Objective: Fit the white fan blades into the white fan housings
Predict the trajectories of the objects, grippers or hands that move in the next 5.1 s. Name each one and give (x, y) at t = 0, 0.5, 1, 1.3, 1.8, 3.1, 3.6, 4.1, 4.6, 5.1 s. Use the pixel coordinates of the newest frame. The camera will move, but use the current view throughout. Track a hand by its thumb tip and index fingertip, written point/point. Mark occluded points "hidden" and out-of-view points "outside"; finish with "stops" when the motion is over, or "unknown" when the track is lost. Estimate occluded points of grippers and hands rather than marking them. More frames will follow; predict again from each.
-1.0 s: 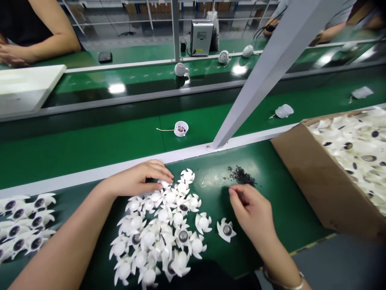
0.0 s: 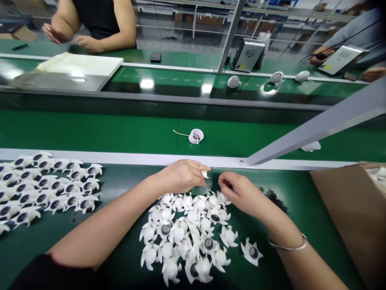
white fan housing with wire: (196, 136) (196, 136) (196, 136) (196, 136) (196, 136) (211, 174) (205, 173) (201, 152) stops
white fan blade: (205, 174) (207, 181) (208, 184) (207, 185) (207, 184) (202, 177) (203, 177) hidden hidden hidden
white fan blade: hidden hidden hidden hidden hidden hidden hidden (202, 202) (199, 196) (205, 172)
left hand: (199, 180)/(206, 188) (206, 185)/(209, 172) (206, 192)/(213, 179) (206, 187)/(210, 181) (205, 187)/(209, 181) (204, 169)/(207, 168) (203, 169)/(207, 168) (206, 219)/(210, 205) (200, 196)/(201, 196) (198, 173)/(206, 176)
right hand: (222, 184)/(221, 187) (212, 173)/(212, 177) (215, 186)/(213, 189) (211, 183)/(210, 186) (214, 173)/(209, 170) (211, 181)/(205, 177) (208, 180)/(205, 178) (266, 185)/(263, 179) (262, 199)/(258, 198) (244, 187)/(242, 189)

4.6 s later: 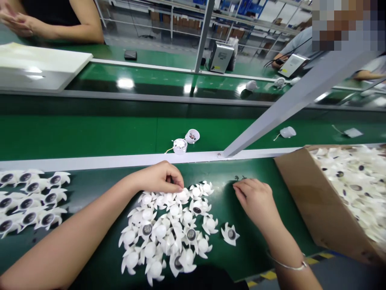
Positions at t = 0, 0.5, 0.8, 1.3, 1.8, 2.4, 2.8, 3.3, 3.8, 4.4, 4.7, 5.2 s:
white fan housing with wire: (192, 136) (192, 136) (192, 136) (192, 136) (192, 136) (149, 131) (149, 177) (146, 174) (142, 191) (58, 141) stops
white fan blade: (180, 192) (184, 168) (180, 172) (178, 171) (181, 171) (178, 172) (174, 174) (178, 173) hidden hidden hidden hidden
white fan blade: hidden hidden hidden hidden hidden hidden hidden hidden hidden (180, 195) (179, 184) (176, 187)
left hand: (180, 191)/(181, 191) (177, 169)/(185, 171) (177, 178)/(179, 168) (181, 179)/(181, 171) (181, 180)/(183, 169) (179, 181)/(181, 169) (174, 160)/(177, 160) (179, 164)/(179, 164) (177, 173)/(179, 168) (179, 201)/(184, 190) (175, 187)/(183, 184) (179, 198)/(187, 185)
right hand: (237, 186)/(234, 187) (220, 177)/(219, 179) (188, 172)/(186, 175) (183, 171)/(185, 173) (187, 149)/(184, 143) (163, 135)/(166, 123) (189, 175)/(189, 171) (184, 175)/(181, 171) (183, 183)/(179, 179) (224, 161)/(224, 160) (235, 188)/(234, 188) (233, 187)/(233, 188)

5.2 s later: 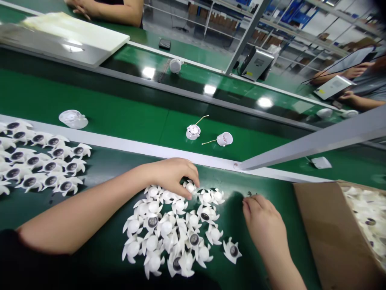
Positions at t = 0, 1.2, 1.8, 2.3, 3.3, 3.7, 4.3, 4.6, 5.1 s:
white fan housing with wire: (224, 139) (224, 139) (224, 139) (179, 129) (191, 171) (201, 137) stops
white fan blade: (190, 187) (191, 169) (191, 170) (192, 173) (192, 176) hidden hidden hidden hidden
white fan blade: hidden hidden hidden hidden hidden (176, 192) (196, 171) (195, 170) (191, 172)
left hand: (192, 199)/(201, 188) (190, 179)/(194, 165) (190, 179)/(194, 165) (192, 182)/(199, 166) (198, 167)/(198, 167) (174, 203)/(189, 185) (197, 173)/(198, 174) (197, 169)/(196, 166) (191, 183)/(197, 172)
right hand: (245, 201)/(244, 202) (196, 172)/(195, 173) (200, 169)/(198, 173) (179, 136)/(178, 126) (198, 180)/(197, 176) (227, 165)/(232, 149) (248, 203)/(245, 201) (247, 198)/(245, 199) (198, 176)/(196, 179)

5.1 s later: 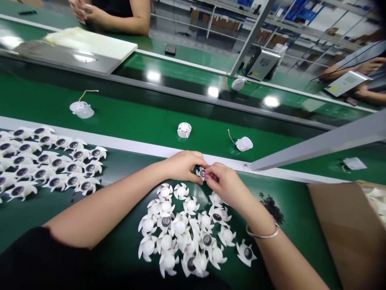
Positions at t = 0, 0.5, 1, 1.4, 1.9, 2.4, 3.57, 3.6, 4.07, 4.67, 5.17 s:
white fan housing with wire: (244, 144) (244, 144) (220, 143) (214, 165) (208, 166) (137, 114) stops
white fan housing with wire: (354, 164) (354, 164) (354, 164) (354, 164) (354, 164) (354, 164) (354, 164) (354, 164) (354, 164) (354, 164) (266, 144)
white fan blade: (181, 192) (181, 192) (181, 192) (181, 192) (181, 192) (181, 192) (205, 180) (206, 180) (205, 177) stops
left hand: (203, 184)/(208, 172) (201, 181)/(209, 172) (203, 184)/(212, 166) (205, 155)/(206, 154) (207, 167)/(206, 162) (182, 194)/(196, 177) (206, 190)/(213, 176) (205, 189)/(213, 177) (202, 183)/(205, 178) (203, 183)/(212, 173) (202, 183)/(214, 169)
right hand: (209, 176)/(207, 180) (208, 180)/(204, 180) (227, 146)/(220, 136) (217, 171)/(218, 165) (208, 175)/(204, 170) (236, 166)/(242, 150) (241, 193)/(241, 197) (236, 192)/(235, 196) (210, 178)/(209, 181) (212, 185)/(206, 179) (236, 141)/(244, 136)

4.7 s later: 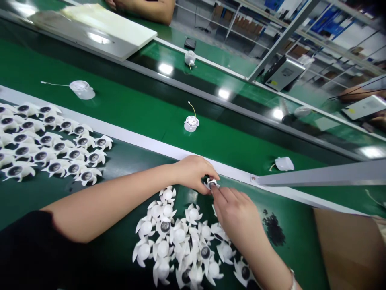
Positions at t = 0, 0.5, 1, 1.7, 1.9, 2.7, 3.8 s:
white fan housing with wire: (284, 164) (279, 160) (268, 165) (224, 183) (224, 180) (152, 119) (152, 119)
white fan blade: (193, 213) (193, 213) (193, 213) (193, 213) (193, 213) (195, 213) (213, 181)
left hand: (208, 191)/(219, 182) (208, 191)/(222, 178) (208, 191)/(221, 178) (221, 178)/(220, 174) (219, 177)/(220, 174) (193, 220)/(207, 208) (214, 182)/(216, 172)
right hand: (218, 195)/(212, 187) (246, 150)/(255, 147) unknown

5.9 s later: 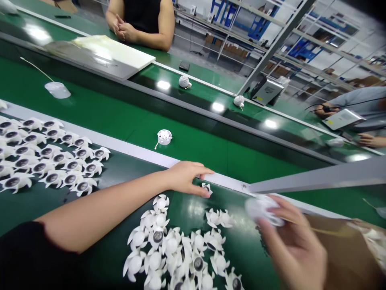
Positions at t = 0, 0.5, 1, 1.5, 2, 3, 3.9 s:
white fan housing with wire: hidden (204, 188) (229, 169) stops
white fan blade: (161, 202) (161, 202) (154, 203) (169, 184) (193, 178) (203, 193) (205, 192)
left hand: (209, 197)/(214, 177) (209, 185)/(208, 179) (158, 212)/(172, 186) (166, 195)/(179, 179) (188, 183)/(193, 180) (201, 205)/(209, 188) (202, 207)/(208, 188)

